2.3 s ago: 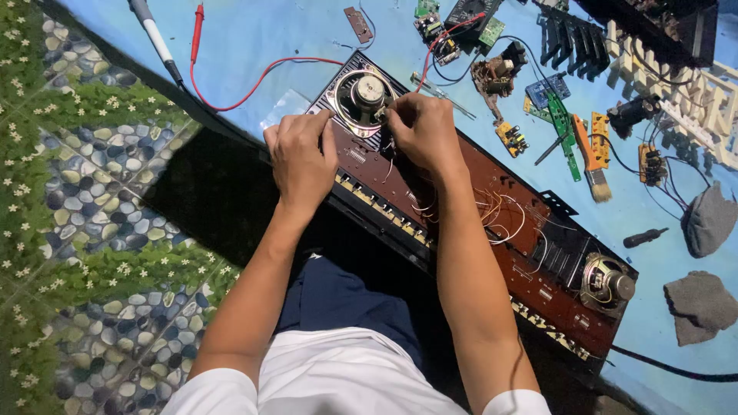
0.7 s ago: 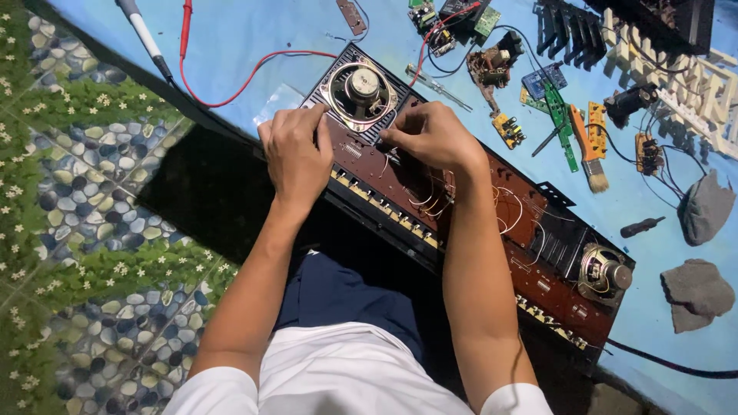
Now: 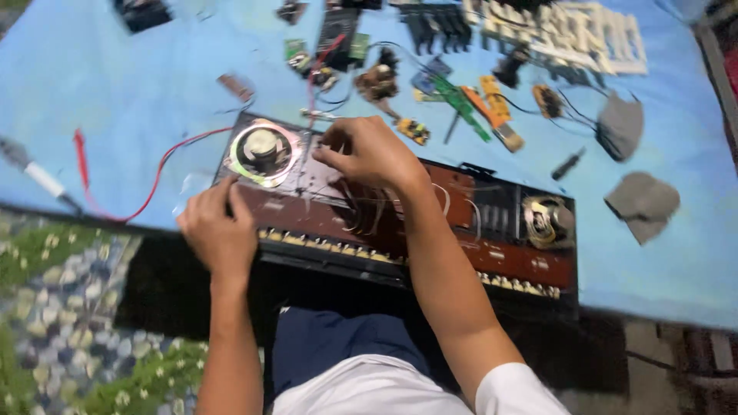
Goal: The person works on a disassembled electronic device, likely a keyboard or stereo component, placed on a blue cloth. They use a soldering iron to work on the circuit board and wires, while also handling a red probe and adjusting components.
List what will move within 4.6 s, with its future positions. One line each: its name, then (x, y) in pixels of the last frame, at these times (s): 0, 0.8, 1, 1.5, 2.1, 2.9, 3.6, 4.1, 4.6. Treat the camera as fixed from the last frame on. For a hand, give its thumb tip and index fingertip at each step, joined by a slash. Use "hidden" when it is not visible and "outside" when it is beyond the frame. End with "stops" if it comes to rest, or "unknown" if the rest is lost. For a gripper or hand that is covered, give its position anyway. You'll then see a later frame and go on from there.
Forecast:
opened black keyboard chassis with speakers: (398, 213) (413, 212) (412, 217) (412, 212) (412, 213) (404, 207) (392, 203) stops
left hand: (236, 189)/(236, 181) (244, 192)/(243, 181) (240, 194)/(239, 182) (229, 191)/(229, 178) (228, 192)/(226, 181) (227, 201)/(222, 183) (235, 199)/(232, 178) (231, 193)/(230, 177) (231, 192)/(227, 173)
right hand: (320, 158)/(324, 149) (560, 259)/(575, 250) (564, 263)/(576, 251) (591, 269)/(577, 253) (589, 255)/(574, 240) (563, 256)/(552, 246) (559, 258)/(547, 250) (554, 259)/(541, 250) (549, 247)/(562, 234)

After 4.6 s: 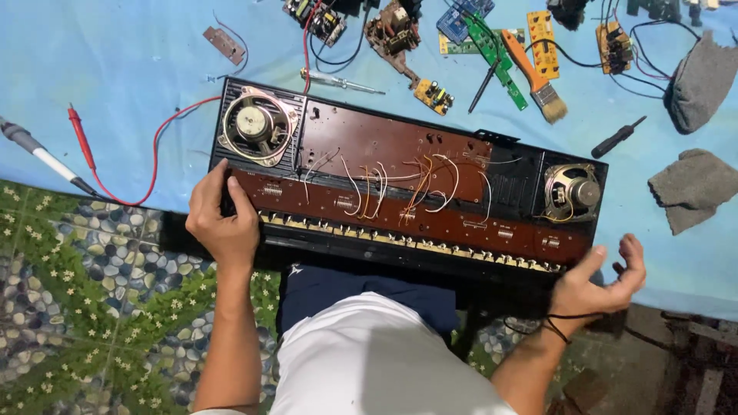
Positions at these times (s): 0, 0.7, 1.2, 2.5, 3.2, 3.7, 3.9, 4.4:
opened black keyboard chassis with speakers: (406, 182) (404, 181) (404, 180) (397, 189) stops
left hand: (230, 183)/(223, 163) (250, 184)/(265, 176) (247, 180)/(266, 178) (260, 196)/(272, 177) stops
right hand: (600, 251)/(622, 240) (406, 199)/(404, 189) (397, 173)/(394, 165) (540, 192)/(543, 181) (553, 181)/(562, 164) (531, 177)/(538, 154) (531, 179)/(535, 155) (524, 188)/(538, 152)

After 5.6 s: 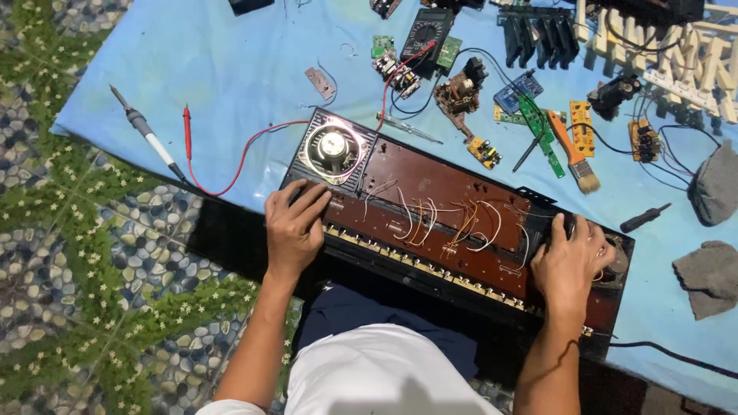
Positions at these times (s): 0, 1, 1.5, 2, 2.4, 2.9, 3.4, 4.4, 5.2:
opened black keyboard chassis with speakers: (452, 233) (437, 216) (436, 214) (434, 216) (449, 216) (455, 216) (448, 213) stops
red multimeter probe: (172, 134) (172, 134) (158, 126) (214, 148) (223, 149) stops
left hand: (317, 217)/(329, 194) (174, 132)/(140, 131) (162, 138)/(159, 143) (239, 159)/(220, 155) (268, 161)/(261, 153) (285, 173)/(285, 188) (267, 159)/(272, 176) (271, 153)/(303, 172) (227, 172)/(210, 168)
right hand: (546, 248)/(559, 219) (556, 255)/(579, 231) (551, 257)/(573, 231) (541, 254)/(561, 228) (538, 264)/(555, 237) (626, 297)/(630, 293) (647, 290)/(619, 286) (663, 296)/(645, 283) (648, 299)/(665, 295)

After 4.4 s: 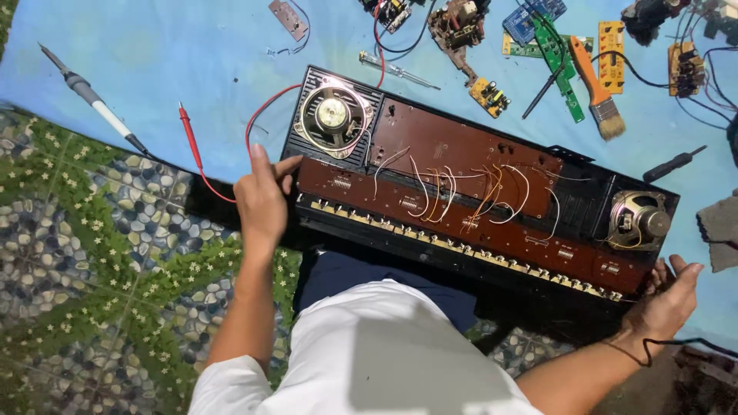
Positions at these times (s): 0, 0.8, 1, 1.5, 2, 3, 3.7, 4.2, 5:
opened black keyboard chassis with speakers: (470, 194) (464, 192) (464, 192) (464, 192) (464, 192) (474, 189) (462, 192) (459, 184) (434, 210)
white and grey soldering iron: (97, 104) (97, 104) (97, 104) (85, 106) (72, 106) outside (29, 202) (27, 276) (298, 338)
left hand: (256, 148)/(296, 161) (207, 167)/(186, 164) (200, 164)/(190, 164) (132, 138)/(124, 154) (103, 128)/(121, 143) (58, 172)/(103, 176) (87, 224)/(129, 217) (91, 285)/(139, 273) (356, 340)/(362, 351)
right hand: (699, 273)/(674, 255) (686, 280)/(705, 276) (677, 276)/(702, 275) (663, 261)/(691, 257) (649, 251)/(677, 242) (317, 226)/(309, 195) (286, 213)/(278, 200) (271, 199)/(263, 193) (342, 253)/(354, 243)

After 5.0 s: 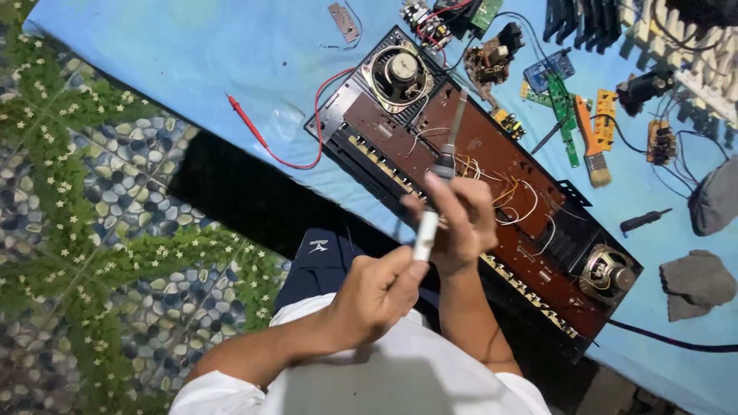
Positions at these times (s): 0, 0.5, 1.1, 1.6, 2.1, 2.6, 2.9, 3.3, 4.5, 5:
white and grey soldering iron: (436, 202) (477, 173) (521, 143) (468, 124) (463, 121) (461, 127) (455, 122) (458, 130) (449, 131) (457, 133)
left hand: (415, 269)/(414, 284) (442, 313)/(441, 287) (422, 253)/(410, 254) (368, 179)/(368, 170) (375, 175)/(371, 174) (374, 185)/(369, 187) (372, 185)/(367, 187) (368, 183)/(365, 185) (368, 181)/(365, 181) (364, 178)/(363, 173)

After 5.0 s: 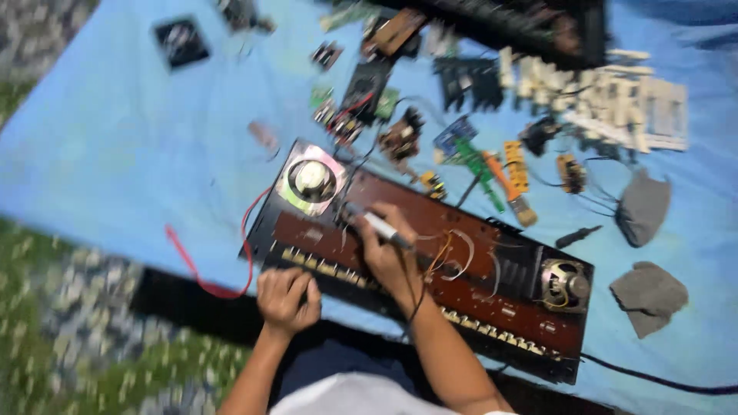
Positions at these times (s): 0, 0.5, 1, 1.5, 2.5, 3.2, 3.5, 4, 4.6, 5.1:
left hand: (312, 280)/(311, 276) (305, 283)/(306, 279) (309, 281)/(310, 276) (310, 280)/(310, 274) (309, 262)/(296, 233) (289, 233)/(283, 212) stops
right hand: (360, 219)/(369, 210) (356, 225)/(368, 226) stops

